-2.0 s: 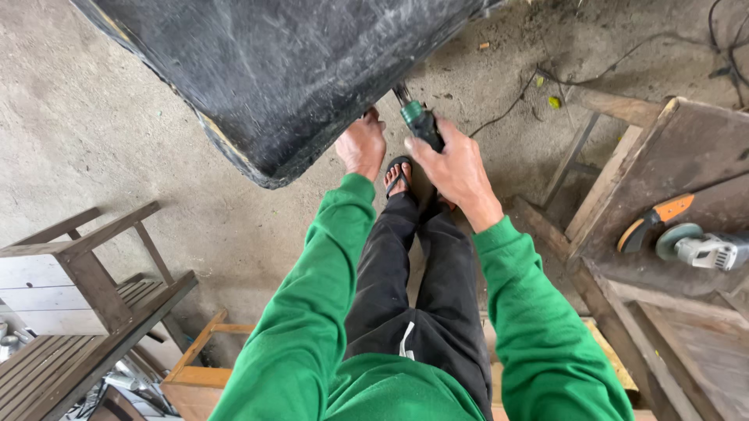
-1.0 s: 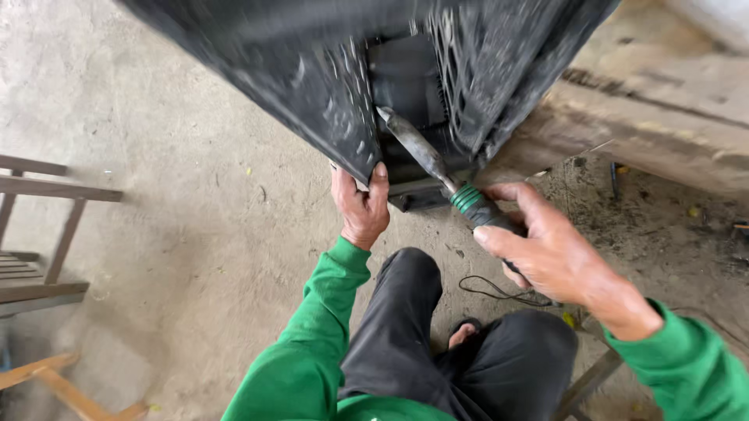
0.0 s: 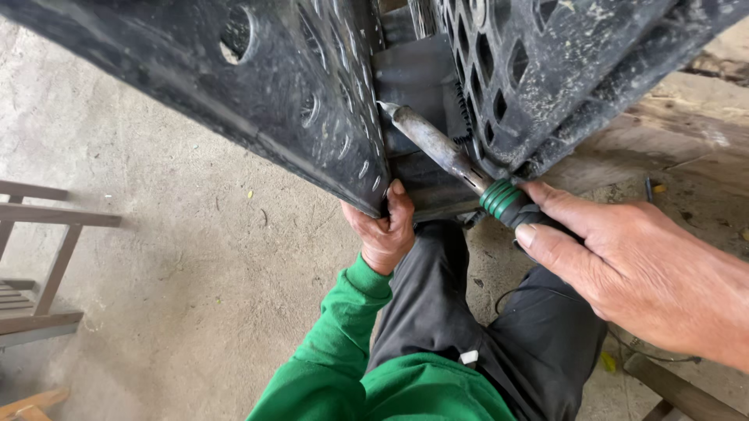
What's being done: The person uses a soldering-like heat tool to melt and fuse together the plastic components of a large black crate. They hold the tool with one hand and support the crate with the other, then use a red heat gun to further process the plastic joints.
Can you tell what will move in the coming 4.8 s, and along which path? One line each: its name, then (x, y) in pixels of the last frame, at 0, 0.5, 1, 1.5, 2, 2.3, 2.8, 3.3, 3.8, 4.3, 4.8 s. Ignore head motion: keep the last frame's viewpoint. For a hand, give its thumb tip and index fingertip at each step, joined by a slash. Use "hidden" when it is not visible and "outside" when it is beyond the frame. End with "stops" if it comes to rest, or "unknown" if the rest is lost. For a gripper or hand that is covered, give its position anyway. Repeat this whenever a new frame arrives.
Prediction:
green-handled soldering iron: (486, 187) (484, 194) (484, 207) (483, 209) (478, 212) (475, 217) (487, 215) (498, 215) (499, 217) (498, 219) (508, 216)
large black plastic crate: (404, 82) (407, 92) (406, 107) (404, 114) (402, 114) (400, 116) (440, 106) (479, 89) (478, 100) stops
left hand: (395, 188)/(366, 173) (399, 184)/(398, 186) (399, 188)/(394, 183) (447, 215)/(374, 194) (450, 216)/(373, 201) (454, 217)/(373, 205) (453, 212)/(369, 198) (459, 211)/(372, 196) stops
right hand: (532, 239)/(541, 199) (525, 254)/(533, 207) (518, 257)/(526, 212) (522, 271)/(531, 213) (516, 276)/(525, 219) (509, 281)/(518, 220) (529, 269)/(533, 206) (536, 268)/(530, 212) (537, 273)/(539, 214) (532, 279)/(542, 222) (551, 272)/(554, 222)

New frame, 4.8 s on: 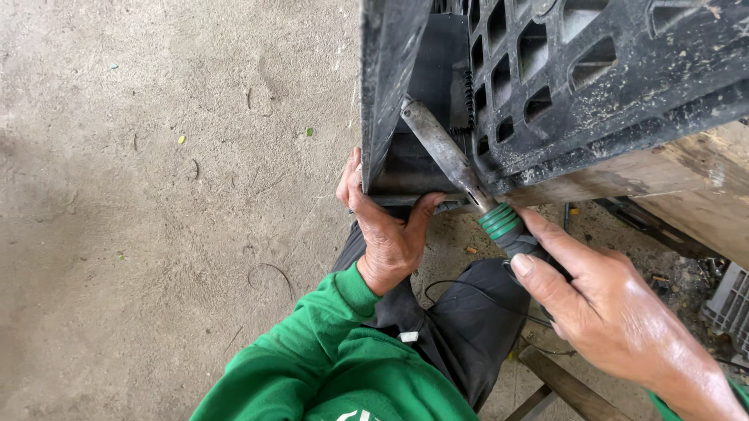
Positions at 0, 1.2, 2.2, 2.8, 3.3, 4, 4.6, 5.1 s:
green-handled soldering iron: (485, 205) (488, 213) (484, 220) (492, 214) (487, 222) (489, 221) (489, 224) (489, 228)
right hand: (516, 262)/(522, 218) (513, 263)/(517, 209) (513, 283)/(526, 239) (530, 274)/(534, 229) (520, 285)/(530, 240) (519, 280)/(532, 233) (520, 284)/(535, 237) (518, 288)/(537, 246)

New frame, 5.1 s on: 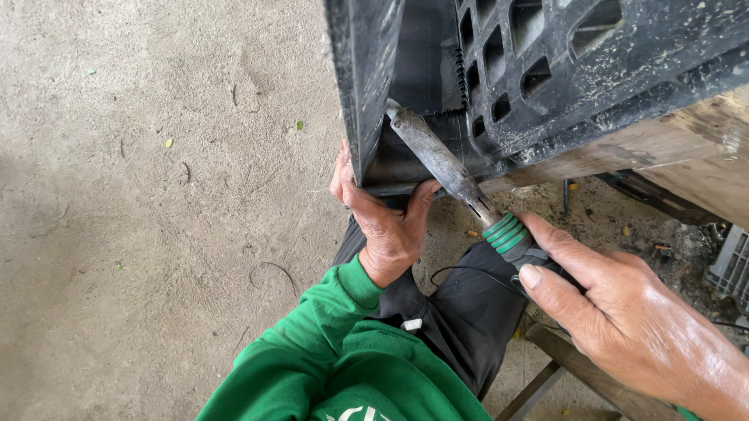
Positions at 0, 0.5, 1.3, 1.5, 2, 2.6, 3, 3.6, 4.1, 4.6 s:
green-handled soldering iron: (488, 215) (486, 214) (487, 223) (486, 223) (480, 225) (489, 225) (484, 231) (483, 231) (490, 224) (493, 231)
large black plastic crate: (468, 76) (467, 79) (463, 78) (464, 78) (452, 72) (457, 73) (454, 78) stops
right hand: (521, 275)/(539, 230) (523, 271)/(526, 219) (523, 288)/(524, 231) (510, 282)/(519, 225) (511, 288)/(521, 217) (525, 283)/(524, 234) (510, 294)/(517, 233) (508, 296)/(516, 234) (523, 279)/(527, 235) (527, 293)/(527, 238)

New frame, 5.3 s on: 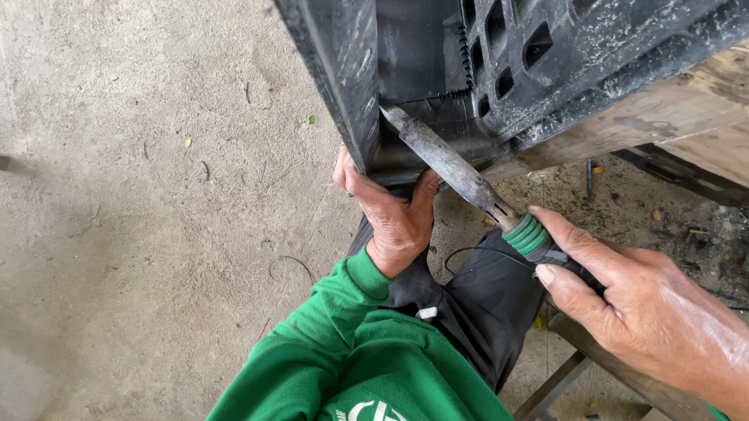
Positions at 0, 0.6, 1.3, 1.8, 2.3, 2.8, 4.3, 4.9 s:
green-handled soldering iron: (506, 218) (503, 218) (534, 203) (540, 199) (543, 205) (550, 199) (568, 214) (568, 206)
left hand: (438, 171)/(356, 147) (439, 173)/(356, 150) (438, 177)/(366, 147) (438, 178)/(371, 145) (438, 176)/(368, 145) (436, 179)/(369, 149) (437, 180)/(365, 156) (440, 184)/(366, 159)
right hand: (551, 284)/(544, 228) (533, 278)/(531, 214) (585, 256)/(567, 195) (592, 261)/(569, 195) (600, 251)/(579, 197) (615, 246)/(587, 199) (616, 256)/(607, 207) (624, 254)/(607, 204)

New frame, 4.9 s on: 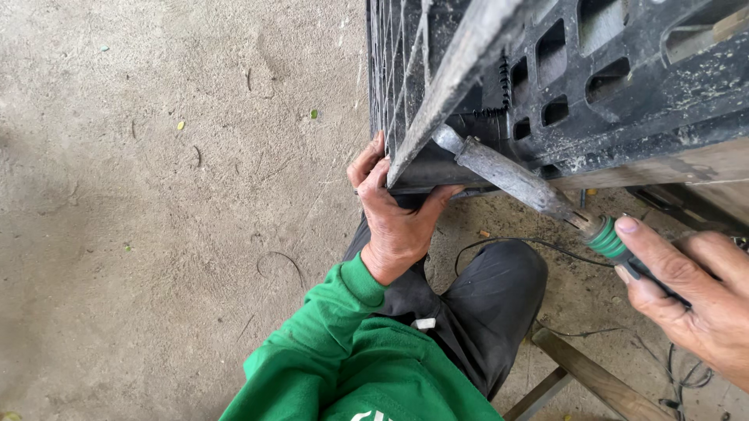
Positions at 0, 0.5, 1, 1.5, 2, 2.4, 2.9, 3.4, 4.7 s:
green-handled soldering iron: (583, 223) (584, 224) (584, 223) (586, 226) (592, 227) (590, 225) (594, 232) (599, 230) (601, 239)
right hand: (633, 274)/(625, 225) (633, 276)/(627, 219) (635, 289)/(624, 225) (641, 278)/(627, 229) (638, 287)/(635, 232) (636, 285)/(631, 228) (645, 290)/(639, 239) (655, 282)/(642, 227) (647, 297)/(646, 242)

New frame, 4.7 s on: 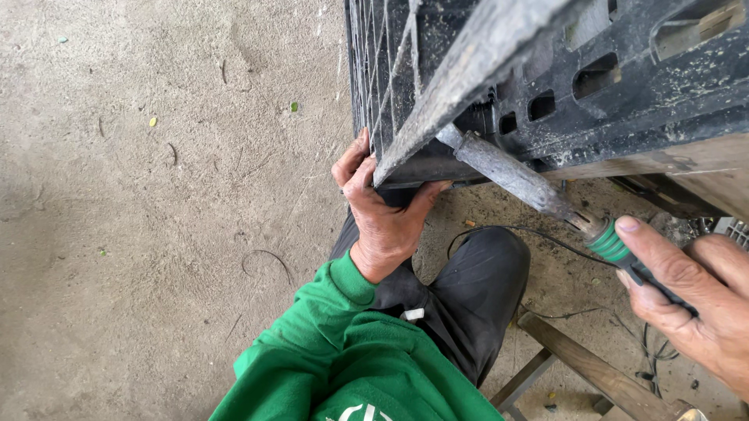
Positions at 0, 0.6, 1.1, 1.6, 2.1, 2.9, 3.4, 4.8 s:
left hand: (444, 184)/(374, 157) (448, 184)/(378, 157) (444, 182)/(378, 154) (444, 183)/(377, 154) (434, 177)/(377, 128) (410, 169)/(376, 129) stops
right hand: (629, 280)/(629, 226) (619, 285)/(617, 225) (634, 288)/(622, 239) (630, 285)/(627, 227) (644, 286)/(636, 221) (643, 288)/(629, 240) (630, 287)/(625, 216) (631, 292)/(627, 235)

